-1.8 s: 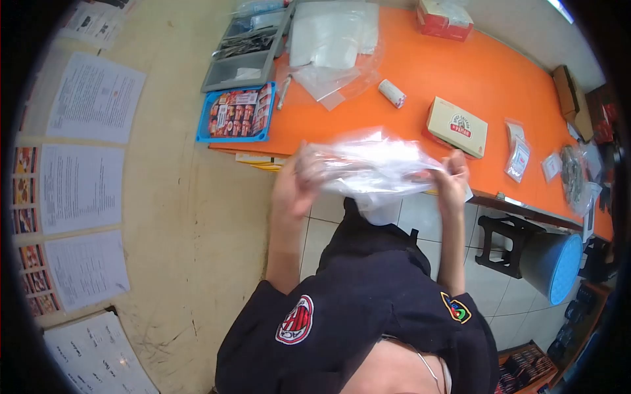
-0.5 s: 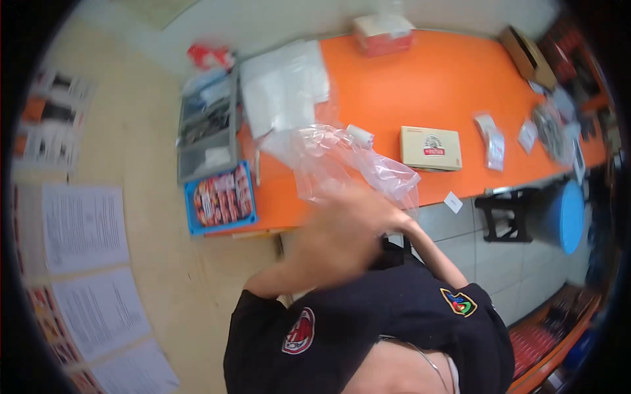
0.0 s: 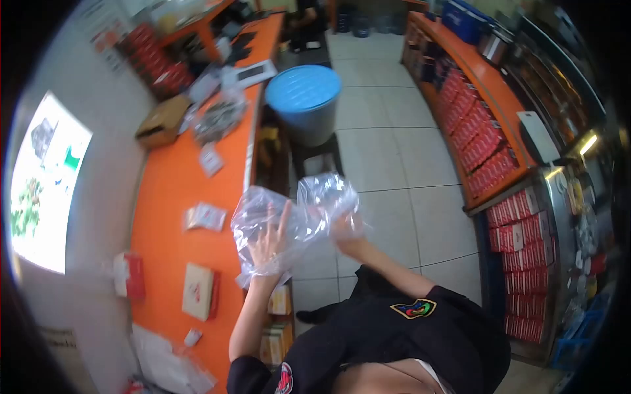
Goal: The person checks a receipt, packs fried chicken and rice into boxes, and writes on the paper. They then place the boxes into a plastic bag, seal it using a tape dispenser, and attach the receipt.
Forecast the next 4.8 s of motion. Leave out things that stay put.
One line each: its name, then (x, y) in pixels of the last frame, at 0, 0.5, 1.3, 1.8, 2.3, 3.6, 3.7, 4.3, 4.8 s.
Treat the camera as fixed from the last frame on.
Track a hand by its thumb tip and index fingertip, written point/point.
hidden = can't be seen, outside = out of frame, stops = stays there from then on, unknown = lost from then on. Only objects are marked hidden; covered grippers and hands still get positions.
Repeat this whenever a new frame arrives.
clear plastic carrier bag: (293, 219) (418, 166) (408, 91) (399, 65) (396, 52) (421, 192) (422, 227) (292, 378) (216, 380)
blue tape dispenser: hidden hidden (430, 15) (430, 15) (434, 18) (360, 164) (329, 217) (176, 266) (178, 263)
left hand: (288, 241)/(284, 205) (392, 176)/(397, 157) (402, 87)/(401, 89) (406, 55)/(402, 64) (405, 48)/(397, 52) (442, 166)/(433, 197) (439, 191)/(433, 230) (330, 384)/outside (235, 391)/(208, 366)
right hand: (327, 224)/(326, 199) (450, 163)/(453, 151) (434, 49)/(431, 49) (429, 25)/(438, 26) (433, 24)/(437, 25) (365, 153)/(344, 158) (339, 201)/(313, 204) (188, 262)/(176, 252) (179, 252)/(167, 255)

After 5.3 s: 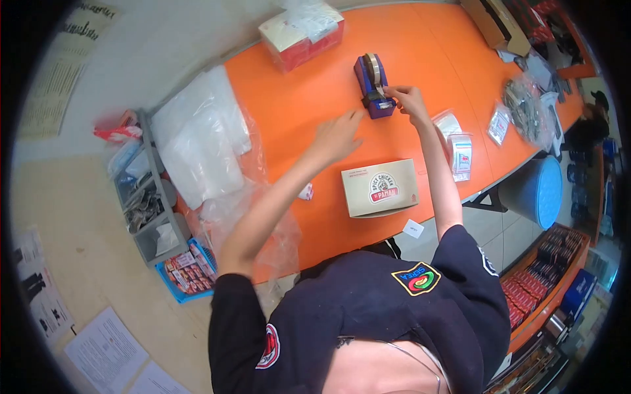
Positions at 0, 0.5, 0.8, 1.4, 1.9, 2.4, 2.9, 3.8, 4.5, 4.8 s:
clear plastic carrier bag: (264, 234) (264, 234) (264, 234) (264, 234) (264, 234) (258, 271) (225, 294) (241, 309) (205, 308) (205, 308)
cream and red chicken box: (380, 188) (380, 188) (380, 188) (380, 184) (372, 194) (314, 236) (239, 283) (259, 257) stops
left hand: (361, 141)/(359, 117) (376, 116)/(373, 103) (377, 150)/(375, 133) (373, 207)/(386, 198) (352, 250)/(352, 233) (247, 310)/(241, 311) (211, 304)/(218, 300) (182, 317)/(178, 303) (162, 307)/(156, 301) (143, 273)/(130, 272)
right hand: (389, 91)/(388, 91) (385, 120)/(386, 126) (384, 116)/(382, 116) (386, 203)/(406, 204) (385, 205)/(391, 195) (341, 256)/(298, 215) (253, 285)/(214, 271) (284, 326)/(254, 318) (158, 255)/(158, 248) (159, 252)/(160, 246)

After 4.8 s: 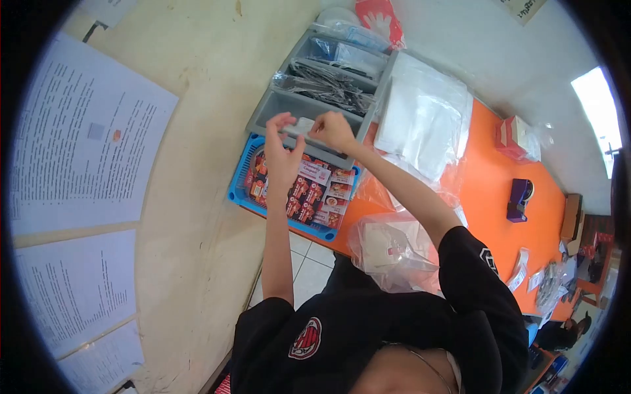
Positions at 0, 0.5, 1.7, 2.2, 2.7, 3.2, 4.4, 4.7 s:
clear plastic carrier bag: (396, 251) (396, 251) (429, 276) (416, 282) (407, 276) (411, 274) (401, 263) (386, 284)
cream and red chicken box: (390, 243) (390, 243) (390, 243) (390, 243) (390, 243) (390, 243) (405, 245) (414, 265)
curled white receipt: (457, 216) (457, 216) (455, 212) (405, 253) hidden hidden hidden hidden
clear disposable plastic glove: (303, 127) (429, 111) hidden hidden hidden hidden hidden hidden
left hand: (305, 136)/(288, 115) (330, 141)/(304, 118) (403, 293)/(410, 276) (392, 304)/(398, 274) (405, 308)/(413, 289) (412, 317)/(424, 298) (394, 276)/(394, 254) (399, 294)/(405, 271)
right hand: (311, 139)/(315, 136) (483, 114)/(480, 100) (460, 212)/(459, 224) (401, 285)/(392, 281) (399, 283)/(393, 274) (400, 269)/(401, 251) (406, 260)/(405, 248) (396, 292)/(395, 281)

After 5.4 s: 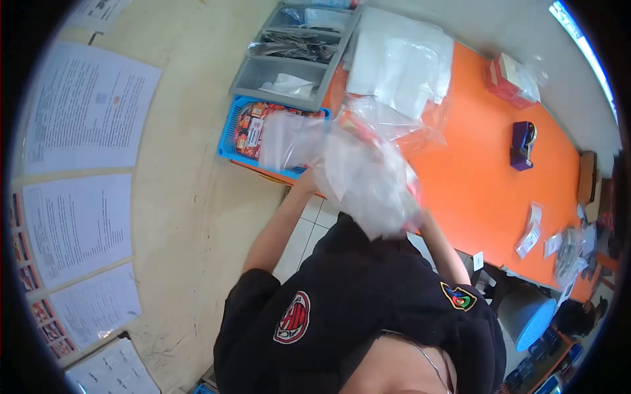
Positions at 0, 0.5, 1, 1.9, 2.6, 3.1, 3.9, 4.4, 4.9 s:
clear plastic carrier bag: (360, 177) (380, 178) (400, 194) (397, 179) (401, 192) (383, 200) (373, 201) (371, 200) (383, 191)
cream and red chicken box: (377, 163) (383, 155) (397, 184) (406, 181) (411, 171) (399, 175) (396, 172) (397, 172) (404, 171)
left hand: (351, 183)/(354, 161) (379, 180)/(374, 154) (392, 193)/(404, 178) (388, 181)/(391, 171) (395, 186)/(400, 176) (379, 197)/(380, 189) (372, 193)/(369, 186) (362, 190)/(367, 183) (381, 189)/(385, 179)
right hand: (411, 172)/(395, 171) (455, 166)/(447, 184) (311, 89)/(312, 88) (326, 66)/(323, 66) (398, 193)/(391, 186) (382, 203)/(380, 201) (386, 197)/(386, 188) (384, 194)/(385, 185) (393, 166)/(392, 167)

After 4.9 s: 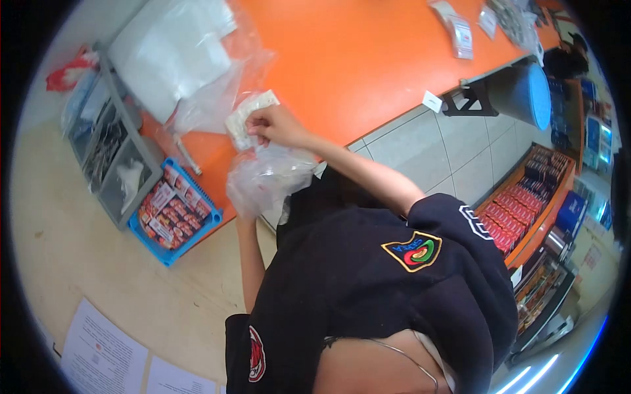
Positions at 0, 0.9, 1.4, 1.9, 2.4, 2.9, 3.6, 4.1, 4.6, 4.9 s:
clear plastic carrier bag: (266, 167) (261, 158) (269, 147) (344, 85) outside outside hidden hidden hidden hidden
cream and red chicken box: (262, 128) (270, 129) (260, 120) (356, 60) outside outside hidden hidden hidden hidden
small white paper note: (432, 100) (326, 85) hidden hidden hidden hidden hidden hidden hidden hidden
left hand: (259, 172)/(253, 159) (260, 161)/(245, 147) (263, 152)/(246, 124) (315, 73)/(300, 48) (327, 68)/(304, 62) (346, 163)/(329, 164) (459, 282)/(455, 285) (459, 324)/(458, 324) (439, 346)/(440, 350) (435, 348)/(434, 350)
right hand: (250, 136)/(251, 137) (332, 86)/(339, 59) (262, 95)/(284, 67) (370, 50)/(377, 46) outside outside (431, 320)/(428, 318) (425, 343)/(424, 343) (420, 345)/(420, 346) (421, 346)/(420, 346)

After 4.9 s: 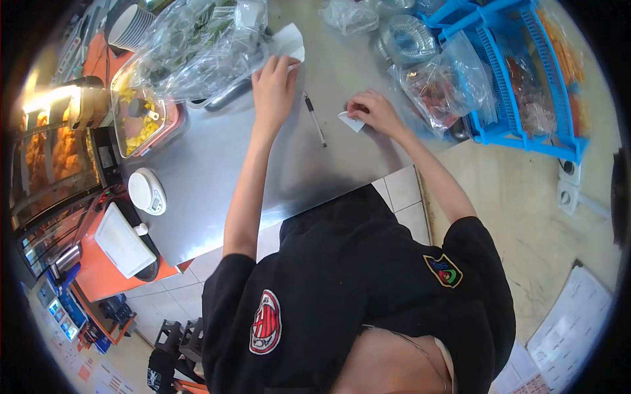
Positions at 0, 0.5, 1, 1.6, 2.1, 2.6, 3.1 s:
long white receipt: (288, 43) (335, 145) (314, 306) (344, 390) (302, 372) hidden hidden
small white paper slip: (351, 120) (363, 166) (295, 301) hidden hidden hidden hidden
left hand: (295, 77)/(296, 66) (308, 163)/(311, 155) (324, 318)/(318, 305) (350, 387)/(351, 386) outside/(331, 393) (337, 390)/(340, 393) (337, 390)/(341, 392)
right hand: (353, 117)/(354, 111) (368, 164)/(366, 157) (314, 288)/(308, 292) (351, 390)/(345, 391) (299, 370)/(301, 372) (291, 347)/(290, 346) (286, 345)/(284, 343)

